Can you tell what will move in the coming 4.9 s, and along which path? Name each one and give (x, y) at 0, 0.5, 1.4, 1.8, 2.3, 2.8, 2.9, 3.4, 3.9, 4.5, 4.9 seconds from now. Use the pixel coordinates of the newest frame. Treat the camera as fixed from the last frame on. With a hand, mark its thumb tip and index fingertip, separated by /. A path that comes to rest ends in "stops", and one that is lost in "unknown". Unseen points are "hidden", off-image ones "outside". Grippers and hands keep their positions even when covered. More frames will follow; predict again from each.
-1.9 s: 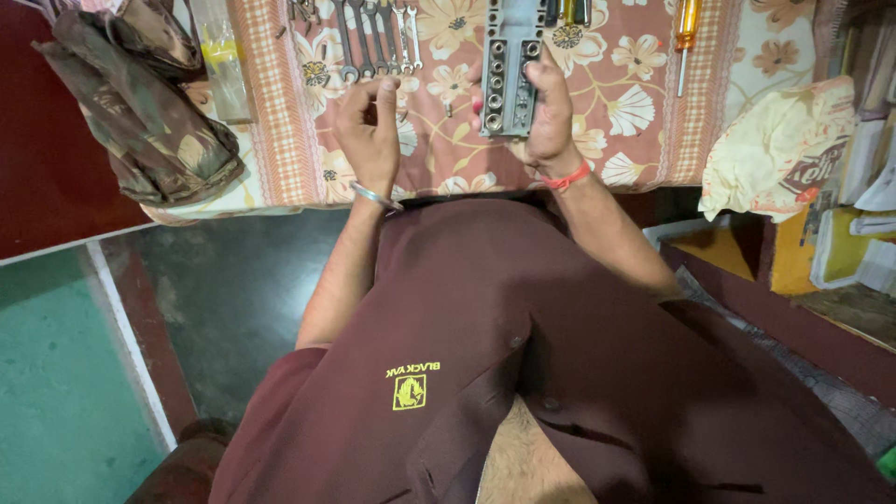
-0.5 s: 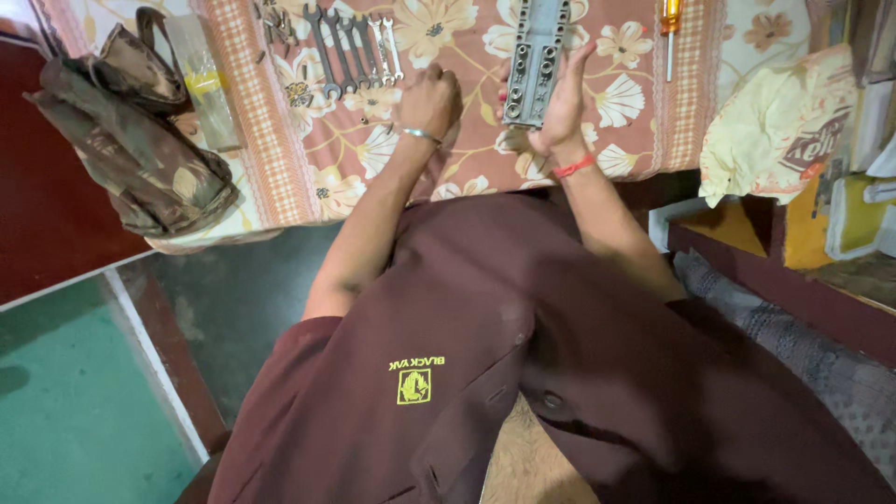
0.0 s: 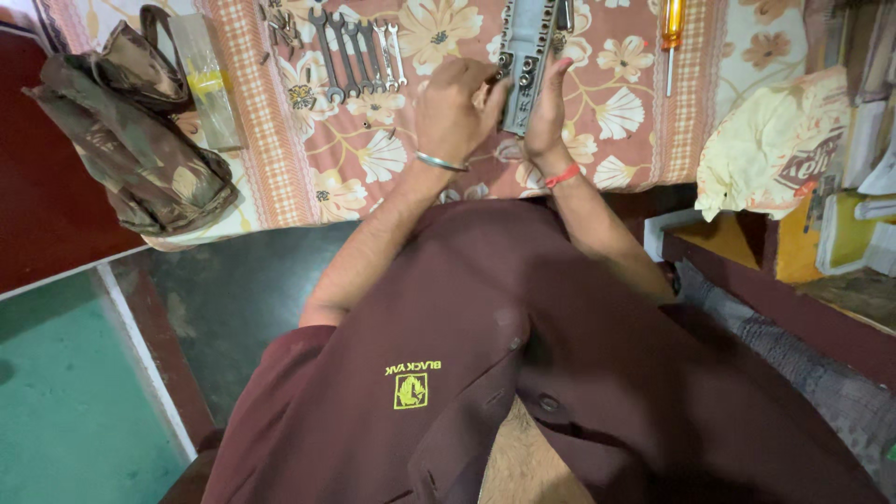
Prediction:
grey plastic socket holder: (526, 53) (543, 48) (521, 61) (507, 53) (535, 42) (569, 40) (569, 39) (553, 35) (551, 32) (563, 31) (569, 39)
metal socket: (525, 80) (525, 80) (525, 80) (525, 80) (525, 80) (525, 80) (525, 80) (525, 80) (529, 84) (532, 87) (502, 101)
metal socket: (504, 59) (504, 59) (497, 73) (483, 77) (445, 41) hidden hidden hidden hidden hidden hidden
left hand: (505, 78)/(493, 70) (443, 79)/(441, 77) (493, 89)/(498, 64) (479, 89)/(477, 71) (445, 61)/(444, 49) (471, 125)/(468, 120) (470, 125)/(465, 114) (550, 104)/(530, 73) (541, 94)/(532, 70) (517, 106)/(513, 85) (503, 109)/(499, 87)
right hand: (571, 64)/(528, 34) (598, 50)/(526, 57) (586, 56)/(505, 71) (547, 64)/(486, 68) (575, 36)/(508, 52) (627, 34)/(532, 22) (630, 33)/(534, 18) (602, 56)/(540, 29) (563, 78)/(548, 64) (535, 95)/(538, 85) (574, 73)/(553, 54)

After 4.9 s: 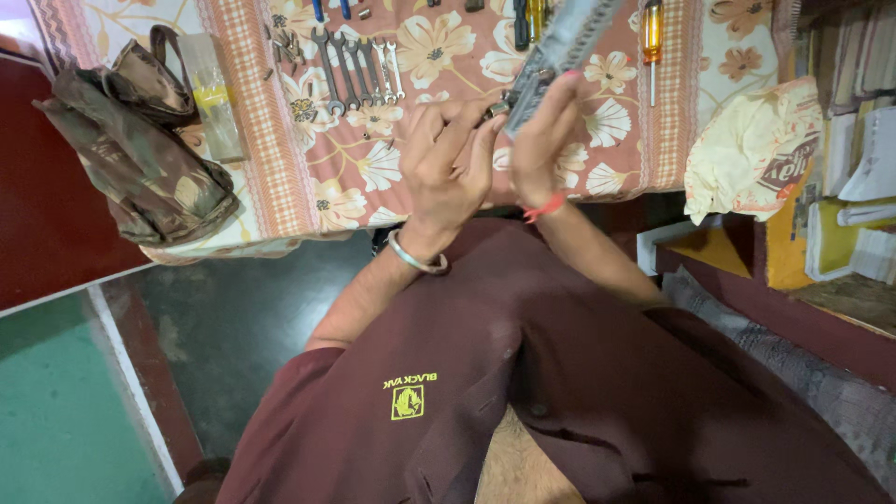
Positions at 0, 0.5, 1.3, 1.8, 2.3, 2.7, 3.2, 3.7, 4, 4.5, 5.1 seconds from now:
grey plastic socket holder: (557, 56) (546, 65) (518, 45) (521, 47) (538, 59) (540, 60) (532, 59) (517, 67) (521, 68) (560, 66) (548, 72)
metal socket: (496, 109) (499, 100) hidden hidden hidden hidden (525, 98) stops
metal socket: (572, 65) (572, 65) (514, 84) (508, 86) (501, 83) (506, 84) (519, 88) stops
left hand: (496, 119)/(492, 97) (505, 105)/(495, 89) (521, 99)/(508, 68) (498, 90)/(493, 71) (502, 93)/(496, 69) (503, 95)/(498, 70) (487, 83)/(485, 62) (488, 83)/(501, 70) (479, 74)/(495, 68) (460, 127)/(461, 123) (478, 95)/(474, 78)
right hand: (563, 87)/(542, 70) (590, 79)/(527, 44) (554, 68)/(506, 82) (548, 75)/(515, 84) (577, 73)/(521, 69) (572, 83)/(514, 95) (574, 64)/(507, 64) (508, 88)/(510, 60) (512, 83)/(511, 61) (572, 65)/(550, 61) (576, 79)/(545, 63)

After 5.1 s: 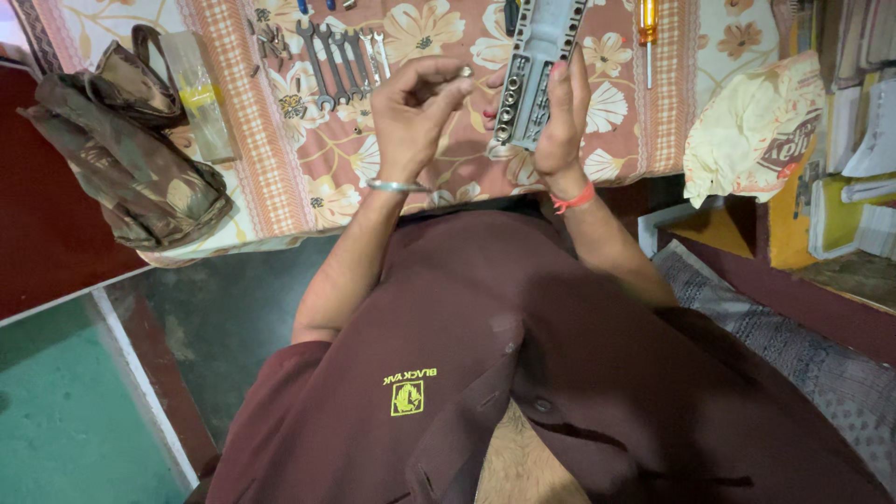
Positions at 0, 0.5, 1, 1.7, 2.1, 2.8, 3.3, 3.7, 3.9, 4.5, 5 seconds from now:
grey plastic socket holder: (538, 59) (523, 62) (528, 61) (506, 60) (536, 53) (535, 56) (525, 60) (506, 62) (498, 65) (492, 66) (489, 67)
metal socket: (465, 73) (493, 82) (500, 88) (501, 68) (501, 58) stops
metal socket: hidden hidden hidden hidden hidden (425, 115) (441, 127) (465, 140) (482, 141) (479, 138) (473, 139)
left hand: (467, 84)/(462, 67) (487, 85)/(482, 72) (495, 84)/(488, 72) (489, 68)/(491, 43) (399, 53)/(420, 48) (431, 117)/(427, 107) (461, 124)/(450, 105) (481, 140)/(477, 118) (497, 143)/(491, 122) stops
right hand: (566, 65)/(535, 49) (545, 111)/(518, 62) (536, 104)/(522, 69) (561, 57)/(504, 35) (594, 42)/(527, 43) (589, 51)/(523, 50) (582, 44)/(515, 41) (569, 43)/(501, 43) (560, 50)/(491, 45) (562, 54)/(486, 47) (559, 57)/(480, 54)

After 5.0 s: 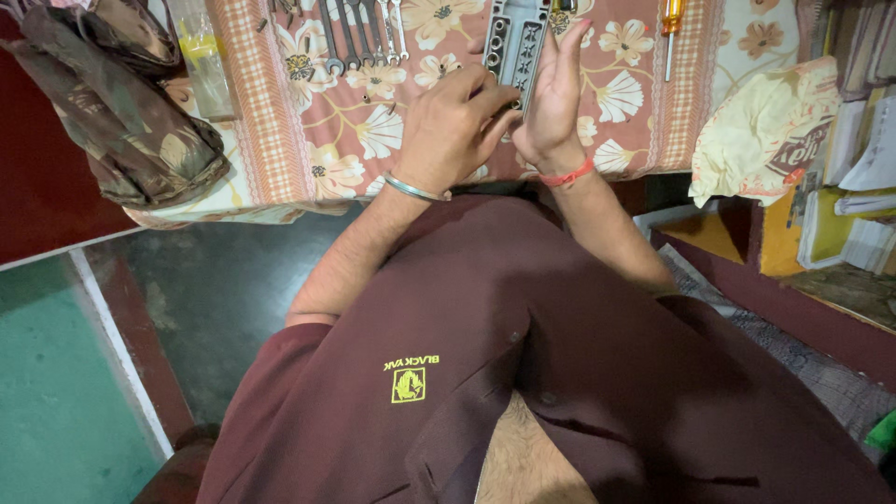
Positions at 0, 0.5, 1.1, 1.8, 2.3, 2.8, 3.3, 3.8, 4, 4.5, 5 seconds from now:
grey plastic socket holder: (515, 35) (541, 29) (541, 25) (523, 26) stops
metal socket: (515, 101) (536, 96) (536, 96) (536, 96) (536, 96) (536, 96) (536, 96) hidden hidden hidden hidden
small metal socket: hidden hidden hidden (488, 55) (511, 87) (511, 89) (503, 75) (516, 90) (517, 91) (518, 94) (491, 92)
left hand: (515, 116)/(514, 93) (414, 58)/(405, 36) (454, 83)/(454, 61) (473, 72)/(477, 46) (506, 96)/(505, 81) (506, 95)/(507, 83) (508, 90)/(496, 69) (511, 108)/(508, 88) (510, 107)/(510, 87) (517, 111)/(510, 91) (491, 101)/(483, 58)
right hand: (591, 29)/(506, 20) (620, 12)/(534, 6) (535, 83)/(533, 3) (556, 54)/(515, 4) (593, 41)/(508, 19) (589, 45)/(510, 12) (602, 31)/(504, 25) (598, 31)/(501, 19) (599, 29)/(503, 22) (603, 29)/(501, 19) (609, 27)/(508, 17)

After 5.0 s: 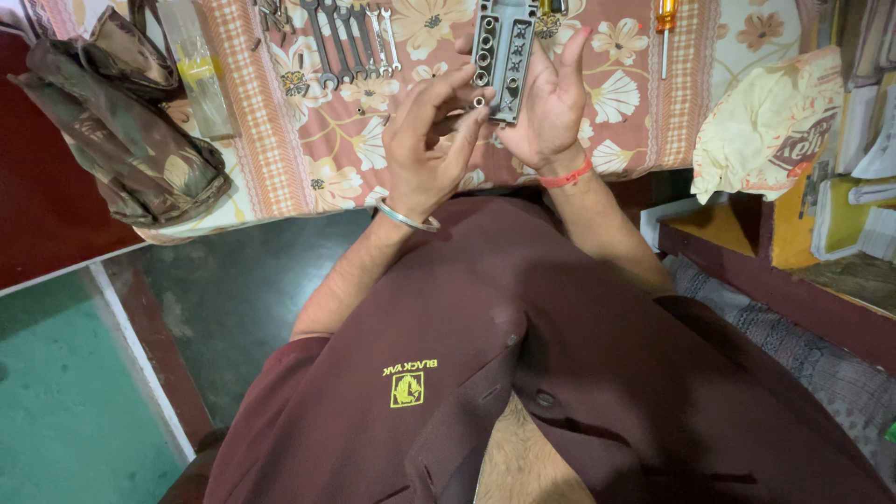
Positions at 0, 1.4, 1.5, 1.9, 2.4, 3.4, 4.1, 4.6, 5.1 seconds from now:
grey plastic socket holder: (504, 36) (499, 40) (499, 40) (508, 40) (514, 39) (538, 40) (534, 34) (495, 34) (488, 38)
small metal socket: (479, 102) (497, 106) (497, 106) hidden hidden hidden hidden hidden hidden
left hand: (479, 111)/(469, 70) (502, 116)/(483, 91) (503, 116)/(484, 91) (499, 127)/(495, 105) (500, 110)/(498, 94) (454, 110)/(461, 105) (441, 92)/(446, 77) (508, 127)/(488, 105) (512, 133)/(483, 100)
right hand: (595, 32)/(494, 28) (582, 37)/(493, 28) (583, 38)/(492, 29) (593, 33)/(499, 20) (582, 47)/(512, 13) (587, 36)/(530, 17) (595, 7)/(531, 0) (547, 24)/(474, 26) (533, 31)/(465, 36)

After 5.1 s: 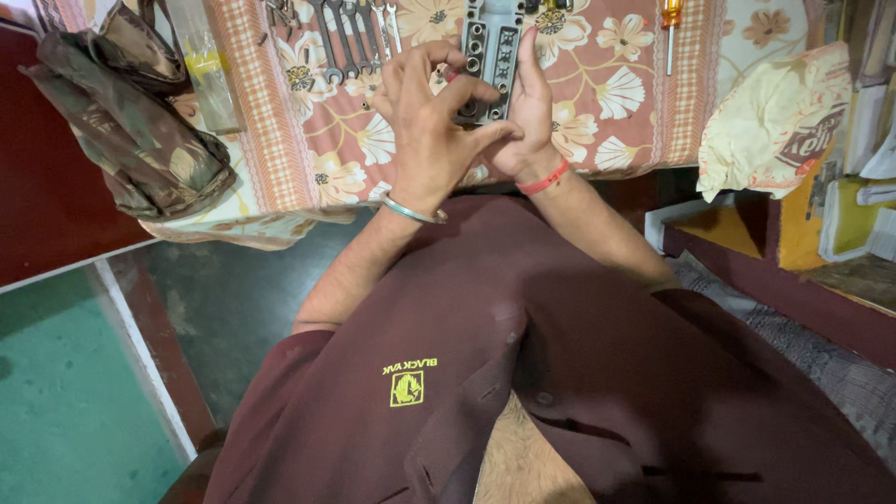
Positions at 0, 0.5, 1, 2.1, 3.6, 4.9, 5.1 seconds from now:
grey plastic socket holder: (493, 38) (489, 39) (540, 42) (504, 41) (480, 52) (502, 60) (501, 59)
left hand: (516, 133)/(487, 100) (505, 129)/(490, 105) (367, 40)/(364, 26) (498, 95)/(514, 72) (454, 92)/(437, 17) (357, 95)/(332, 76) (367, 113)/(355, 102)
right hand: (538, 31)/(469, 36) (538, 35)/(472, 42) (587, 21)/(532, 14) (554, 38)/(487, 42) (514, 73)/(470, 48) (531, 92)/(491, 52) (529, 91)/(491, 50)

